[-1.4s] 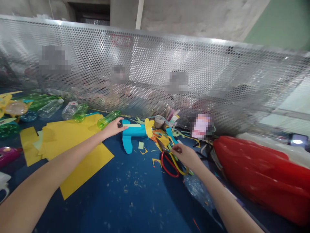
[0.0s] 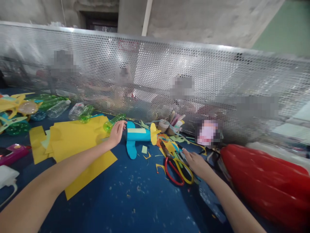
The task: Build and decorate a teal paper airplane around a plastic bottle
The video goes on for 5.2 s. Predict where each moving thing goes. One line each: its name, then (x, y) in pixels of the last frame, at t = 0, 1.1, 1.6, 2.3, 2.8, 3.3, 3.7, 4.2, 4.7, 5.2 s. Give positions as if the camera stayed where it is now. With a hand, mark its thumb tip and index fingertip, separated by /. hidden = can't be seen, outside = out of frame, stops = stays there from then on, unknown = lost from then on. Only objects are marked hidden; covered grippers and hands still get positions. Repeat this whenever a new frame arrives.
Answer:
teal paper strip: (178, 150) (180, 152) (182, 154) (182, 153) (182, 153) (184, 140) (163, 144) (153, 146) (142, 157) (143, 164)
left hand: (122, 122)/(127, 124) (119, 121)/(124, 127) (119, 122)/(125, 127) (119, 122)/(125, 127) (119, 122)/(125, 127) (120, 124)/(125, 127) (123, 125)/(127, 128) (145, 134)/(146, 138) (142, 155)/(139, 142) (142, 152)/(142, 144)
right hand: (183, 154)/(179, 152) (185, 155)/(182, 154) (184, 155)/(181, 153) (187, 160)/(180, 154) (188, 160)/(180, 154) (193, 145)/(191, 145) (174, 145)/(175, 136) (161, 151)/(159, 142) (146, 164)/(146, 168) (143, 170)/(147, 177)

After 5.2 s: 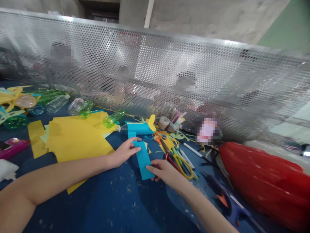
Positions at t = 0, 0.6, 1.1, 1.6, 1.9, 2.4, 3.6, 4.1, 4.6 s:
teal paper strip: (144, 160) (142, 177) (142, 178) (142, 178) (142, 178) (142, 180) (143, 175) stops
white marker pen: (187, 159) (187, 159) (187, 159) (186, 154) (189, 140) (160, 157) (162, 172) (165, 167) (159, 168)
left hand: (142, 148)/(142, 140) (145, 162)/(145, 157) (144, 161)/(144, 158) (145, 163)/(144, 159) (143, 164)/(145, 156) (148, 164)/(146, 165) (150, 224)/(147, 203) (150, 225)/(148, 200) (150, 225)/(147, 203)
right hand: (143, 166)/(147, 172) (192, 154)/(191, 156) (188, 158)/(189, 164) (188, 157)/(189, 162) (189, 143)/(187, 138) (165, 148)/(161, 154) (147, 158)/(148, 162) (150, 157)/(155, 164) (150, 156)/(151, 166)

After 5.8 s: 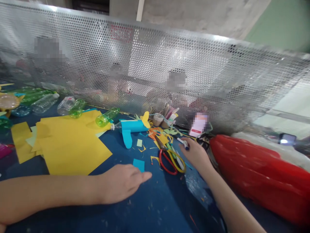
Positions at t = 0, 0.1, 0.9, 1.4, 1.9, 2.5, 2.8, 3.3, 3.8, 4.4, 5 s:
teal paper and bottle airplane: (132, 126) (132, 126) (132, 126) (133, 126) (136, 123) (143, 143) (145, 147) stops
teal paper strip: (139, 166) (139, 166) (143, 158) (141, 152) (145, 155) (162, 106) (159, 115) (156, 115) (155, 117) (156, 118) (153, 117)
white marker pen: (183, 142) (184, 145) (183, 153) (183, 153) (183, 153) (183, 153) (183, 153) (183, 153) (183, 153) (183, 153) hidden
left hand: (138, 184)/(150, 176) (139, 169)/(146, 161) (131, 138)/(134, 138) (121, 127)/(120, 120) (118, 122)/(117, 117) (151, 115)/(151, 110) (157, 124)/(144, 91) (156, 125)/(156, 114) (153, 117)/(155, 115) (154, 115)/(152, 116) (151, 115)/(149, 115)
right hand: (180, 143)/(180, 139) (181, 146)/(180, 143) (149, 149)/(142, 152) (147, 154)/(146, 153) (153, 152)/(148, 150) (173, 104)/(163, 101) (164, 112)/(158, 111) (163, 116)/(159, 113) (163, 120)/(159, 118) (161, 120)/(157, 116) (158, 120)/(158, 116)

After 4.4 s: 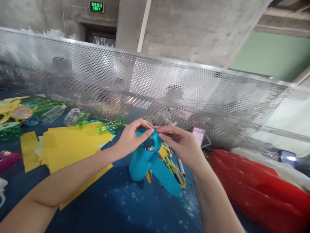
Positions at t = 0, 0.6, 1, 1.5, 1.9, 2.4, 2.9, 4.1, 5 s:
right hand: (159, 134)/(156, 131) (157, 134)/(157, 131) (157, 135)/(156, 131) (157, 134)/(156, 132) (158, 134)/(155, 132) (158, 134)/(155, 134) (158, 133)/(154, 132) (155, 134)/(152, 126) (155, 133)/(150, 127)

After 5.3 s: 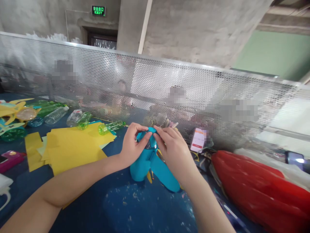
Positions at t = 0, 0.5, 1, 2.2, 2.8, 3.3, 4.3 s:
teal paper and bottle airplane: (145, 161) (144, 160) (145, 161) (145, 160) (145, 160) (145, 159) (142, 155)
teal paper strip: (152, 131) (151, 130) (152, 131) (153, 131) (153, 132) (153, 132) (173, 125)
left hand: (149, 133)/(147, 131) (149, 132)/(147, 131) (150, 132)/(148, 131) (150, 133)/(150, 130) (152, 134)/(150, 132) (151, 134)/(147, 131) (149, 130)/(149, 119)
right hand: (155, 134)/(150, 126) (155, 135)/(150, 129) (156, 134)/(150, 125) (159, 133)/(155, 132) (160, 133)/(153, 132) (160, 134)/(153, 134) (180, 124)/(179, 116)

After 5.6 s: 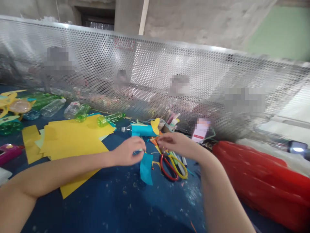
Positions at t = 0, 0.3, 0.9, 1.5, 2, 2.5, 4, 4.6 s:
teal paper strip: (146, 168) (147, 171) (151, 183) stops
white marker pen: (185, 161) (185, 161) (183, 158) (167, 170) (164, 174) (164, 174) (173, 159) (188, 155)
left hand: (143, 151)/(146, 153) (144, 190)/(149, 176) (145, 200)/(153, 180) (143, 213)/(155, 192) (142, 217)/(155, 193) (141, 217)/(156, 195) unknown
right hand: (159, 142)/(157, 145) (178, 144)/(179, 148) (183, 156)/(177, 153) (170, 159)/(165, 168) (159, 167)/(167, 180) (157, 168)/(165, 180) (172, 158)/(175, 159) (188, 157)/(185, 153)

